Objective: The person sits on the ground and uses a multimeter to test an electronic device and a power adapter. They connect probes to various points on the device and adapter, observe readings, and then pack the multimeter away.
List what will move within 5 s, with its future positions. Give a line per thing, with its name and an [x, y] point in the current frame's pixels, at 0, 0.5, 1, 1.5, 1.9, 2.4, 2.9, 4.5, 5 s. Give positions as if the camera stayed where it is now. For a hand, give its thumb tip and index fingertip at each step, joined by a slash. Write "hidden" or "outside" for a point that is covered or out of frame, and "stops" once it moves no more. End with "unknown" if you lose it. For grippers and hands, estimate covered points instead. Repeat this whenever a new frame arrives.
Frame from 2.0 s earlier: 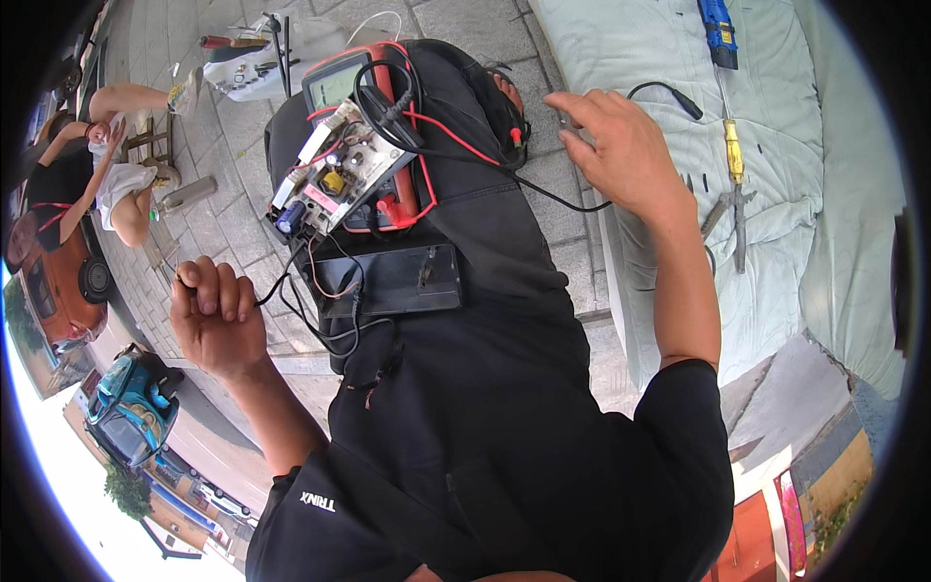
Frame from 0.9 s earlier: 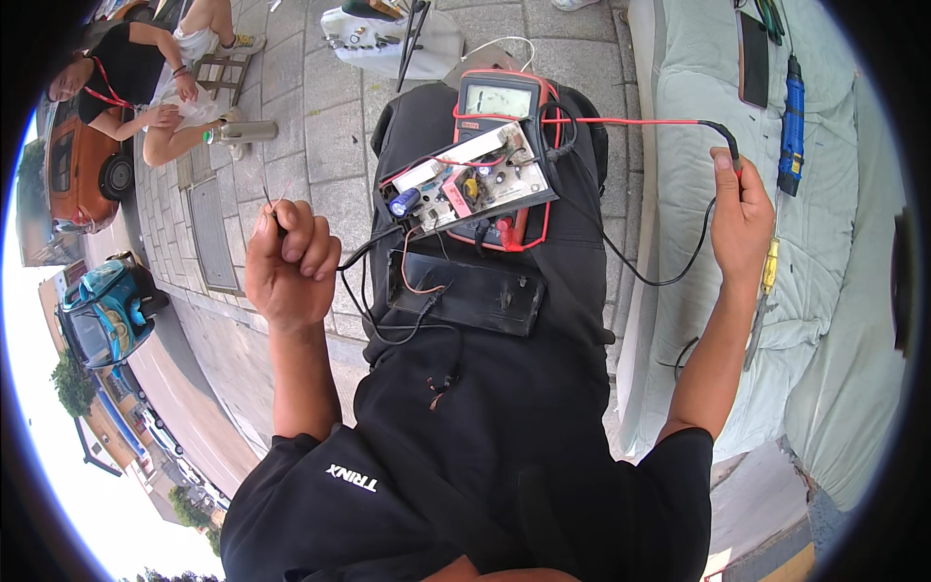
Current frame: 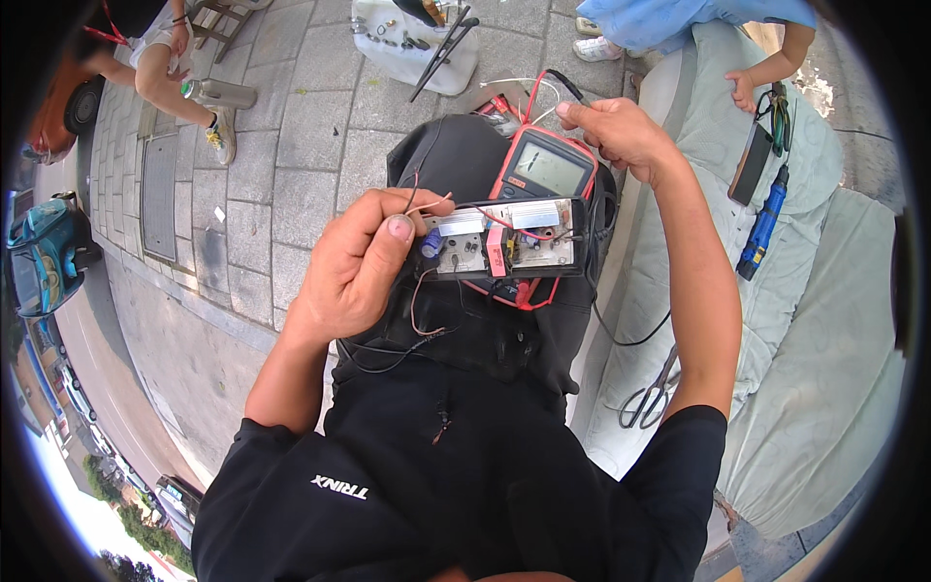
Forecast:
red multimeter probe: [585, 108] [568, 112] [593, 117] [702, 203] [749, 219] [642, 218] [606, 419] [652, 428] [628, 442]
black adapter cable with stripped wire ends: [396, 227] [385, 233] [388, 257] [376, 264] [352, 268] [367, 270] [456, 323] [423, 390] [414, 359]
left hand: [403, 221]/[418, 233] [388, 230]/[407, 236] [388, 255]/[408, 262] [371, 260]/[402, 273] [345, 259]/[380, 275] [360, 262]/[392, 278] [451, 291]/[468, 336] [424, 401]/[454, 402] [414, 358]/[441, 347]
right hand: [561, 108]/[578, 133] [554, 124]/[576, 134] [583, 127]/[601, 140] [676, 179]/[657, 167] [739, 186]/[717, 177] [612, 173]/[610, 184] [558, 423]/[557, 404] [649, 380]/[646, 332] [649, 424]/[647, 371]

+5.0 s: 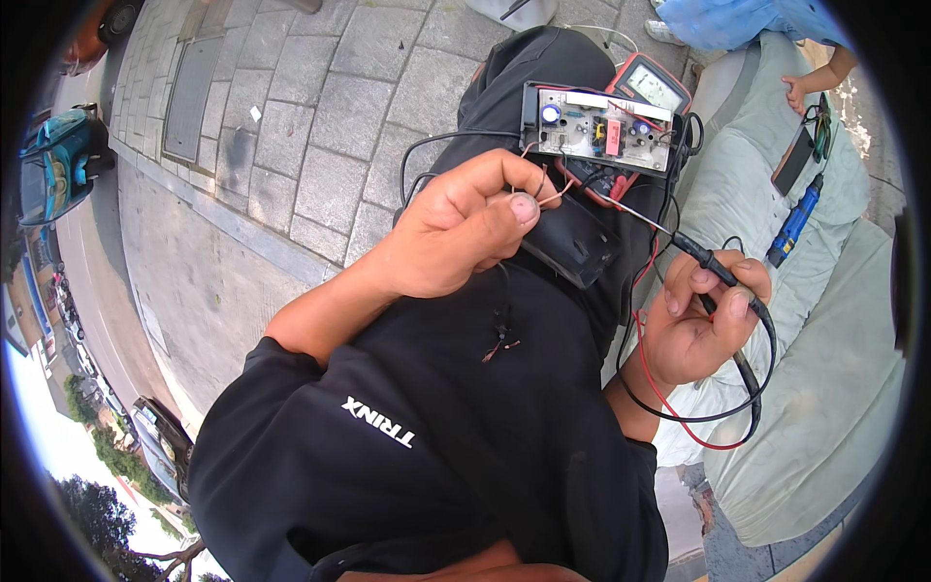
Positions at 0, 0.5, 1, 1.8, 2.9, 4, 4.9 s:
red multimeter probe: [723, 332] [700, 320] [694, 295] [724, 288] [617, 216] [715, 253] [698, 281]
black multimeter probe: [695, 252] [657, 242] [643, 231] [608, 269] [585, 272] [578, 242] [634, 248]
black adapter cable with stripped wire ends: [521, 210] [518, 218] [515, 234] [485, 225] [474, 234] [467, 201] [502, 209]
left hand: [529, 201]/[549, 204] [526, 209]/[545, 221] [523, 225]/[545, 233] [492, 219]/[504, 243] [484, 232]/[486, 252] [476, 194]/[476, 218] [500, 193]/[520, 192]
right hand: [746, 307]/[740, 260] [713, 289]/[705, 249] [693, 256]/[683, 223] [754, 273]/[715, 257] [592, 195]/[596, 179] [699, 239]/[705, 214] [666, 272]/[682, 258]

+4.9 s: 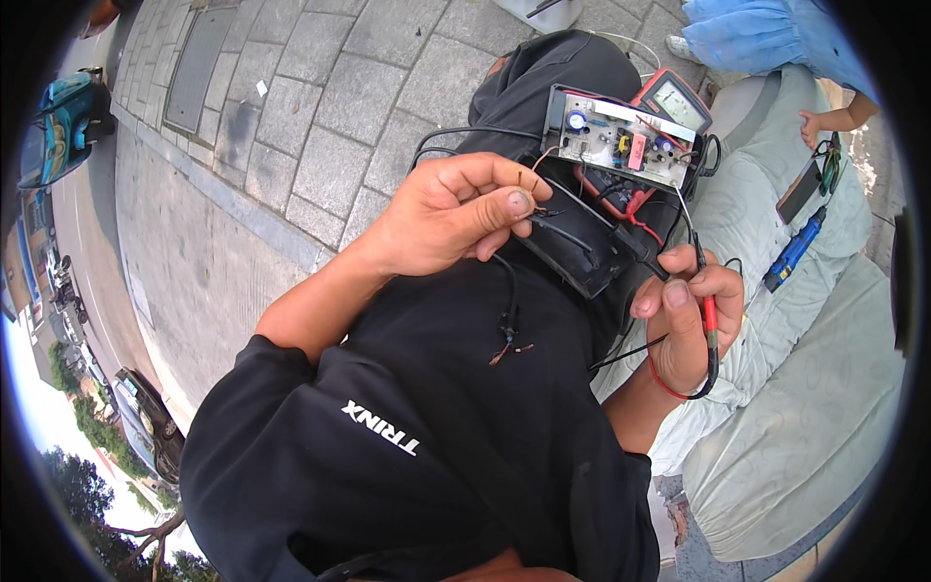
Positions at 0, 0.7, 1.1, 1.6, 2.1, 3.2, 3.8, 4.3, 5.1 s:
red multimeter probe: [707, 303] [681, 291] [638, 247] [615, 222] [609, 216] [605, 220] [604, 218] [605, 222] [764, 462]
black multimeter probe: [647, 263] [604, 268] [579, 289] [576, 293] [570, 294] [573, 297] [578, 296] [567, 300] [561, 296]
black adapter cable with stripped wire ends: [521, 211] [502, 223] [495, 243] [488, 242] [485, 245] [490, 248] [497, 246] [485, 244] [494, 243]
left hand: [521, 195]/[539, 195] [507, 217]/[508, 216] [498, 237]/[501, 237] [499, 237]/[496, 236] [497, 239]/[494, 238] [498, 243]/[500, 240] [508, 242]/[508, 241] [498, 238]/[494, 234] [504, 240]/[499, 236]
right hand: [676, 290]/[694, 279] [668, 287]/[667, 256] [617, 230]/[625, 201] [594, 202]/[599, 179] [591, 198]/[598, 179] [587, 203]/[592, 179] [586, 201]/[592, 179] [585, 209]/[593, 187] [750, 516]/[747, 505]

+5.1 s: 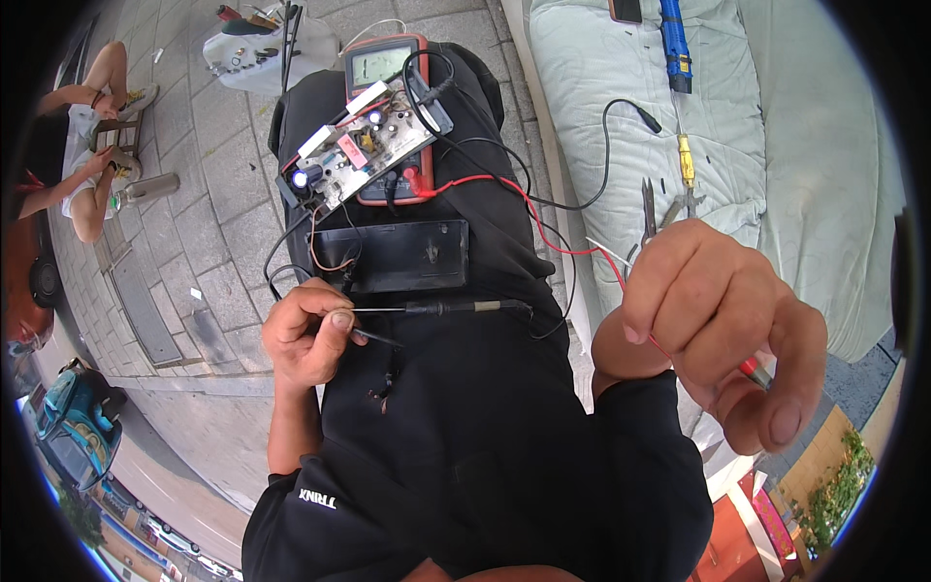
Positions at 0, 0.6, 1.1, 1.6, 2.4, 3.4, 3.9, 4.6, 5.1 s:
red multimeter probe: [735, 358] [633, 401] [640, 314] [512, 295] [500, 301] [497, 303] [491, 308] [500, 302] [499, 300]
left hand: [341, 312]/[343, 308] [352, 313]/[353, 307] [358, 310]/[356, 308] [355, 308]/[354, 310] [356, 311]/[353, 312] [357, 316]/[352, 315] [347, 319]/[347, 313] [359, 315]/[356, 317] [360, 316]/[355, 316]
right hand: [750, 452]/[728, 445] [705, 470]/[725, 494] [667, 422]/[655, 437] [460, 317]/[447, 292] [452, 319]/[445, 299] [452, 325]/[443, 306] [446, 326]/[443, 308] [455, 323]/[450, 306] [455, 321]/[449, 304]

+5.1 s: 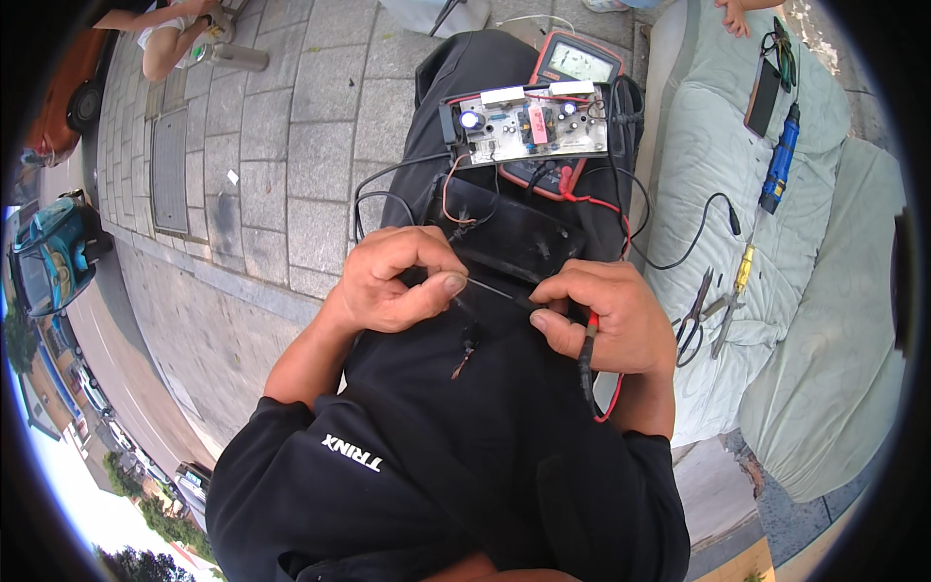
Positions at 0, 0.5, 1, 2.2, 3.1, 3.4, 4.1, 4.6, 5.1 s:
red multimeter probe: [594, 319] [593, 319] [591, 321] [621, 228] [546, 198] [542, 197] [546, 198] [571, 275] [569, 269]
black multimeter probe: [538, 307] [537, 307] [537, 307] [527, 286] [518, 282] [521, 283] [522, 283] [515, 262] [530, 249]
black adapter cable with stripped wire ends: [451, 284] [452, 282] [451, 283] [449, 266] [433, 262] [433, 262] [437, 265] [428, 249] [429, 244]
left hand: [460, 277]/[455, 275] [458, 278]/[455, 275] [460, 277]/[455, 275] [455, 261]/[454, 259] [442, 255]/[439, 254] [441, 255]/[440, 256] [443, 258]/[441, 256] [426, 236]/[435, 234] [419, 236]/[447, 218]
right hand: [545, 320]/[546, 303] [543, 320]/[546, 301] [544, 319]/[544, 301] [654, 202]/[607, 203] [522, 193]/[516, 169] [520, 193]/[514, 169] [521, 190]/[518, 167] [528, 273]/[526, 242] [537, 265]/[534, 242]

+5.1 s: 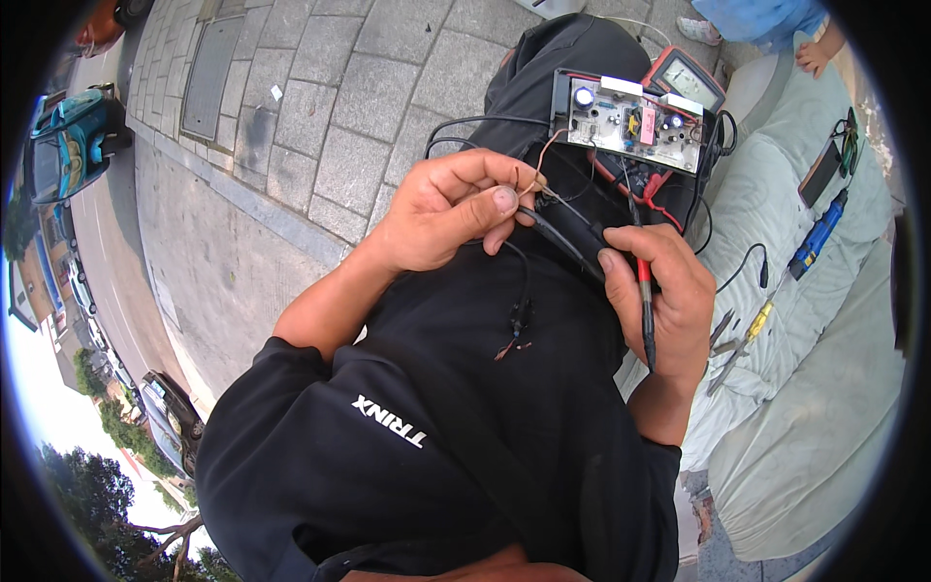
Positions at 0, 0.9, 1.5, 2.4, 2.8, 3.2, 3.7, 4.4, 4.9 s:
red multimeter probe: [643, 271] [651, 264] [666, 256] [651, 198] [649, 197] [626, 311] [792, 354] [732, 355] [732, 355]
black multimeter probe: [611, 240] [615, 239] [607, 251] [597, 257] [594, 257] [599, 297] [777, 372] [714, 350] [714, 350]
black adapter cable with stripped wire ends: [512, 205] [513, 223] [510, 230] [512, 234] [507, 234] [494, 263] [304, 148] [486, 228] [488, 230]
left hand: [507, 194]/[537, 184] [514, 212]/[531, 209] [520, 218]/[516, 220] [516, 222]/[514, 228] [516, 223]/[511, 230] [511, 248]/[508, 244] [269, 126]/[304, 103] [514, 263]/[521, 198] [522, 225]/[519, 203]
right hand: [610, 257]/[620, 234] [618, 257]/[621, 234] [636, 252]/[632, 219] [635, 195]/[632, 169] [632, 197]/[630, 170] [570, 327]/[588, 275] [791, 331]/[802, 332] [594, 182]/[593, 185] [587, 178]/[587, 194]

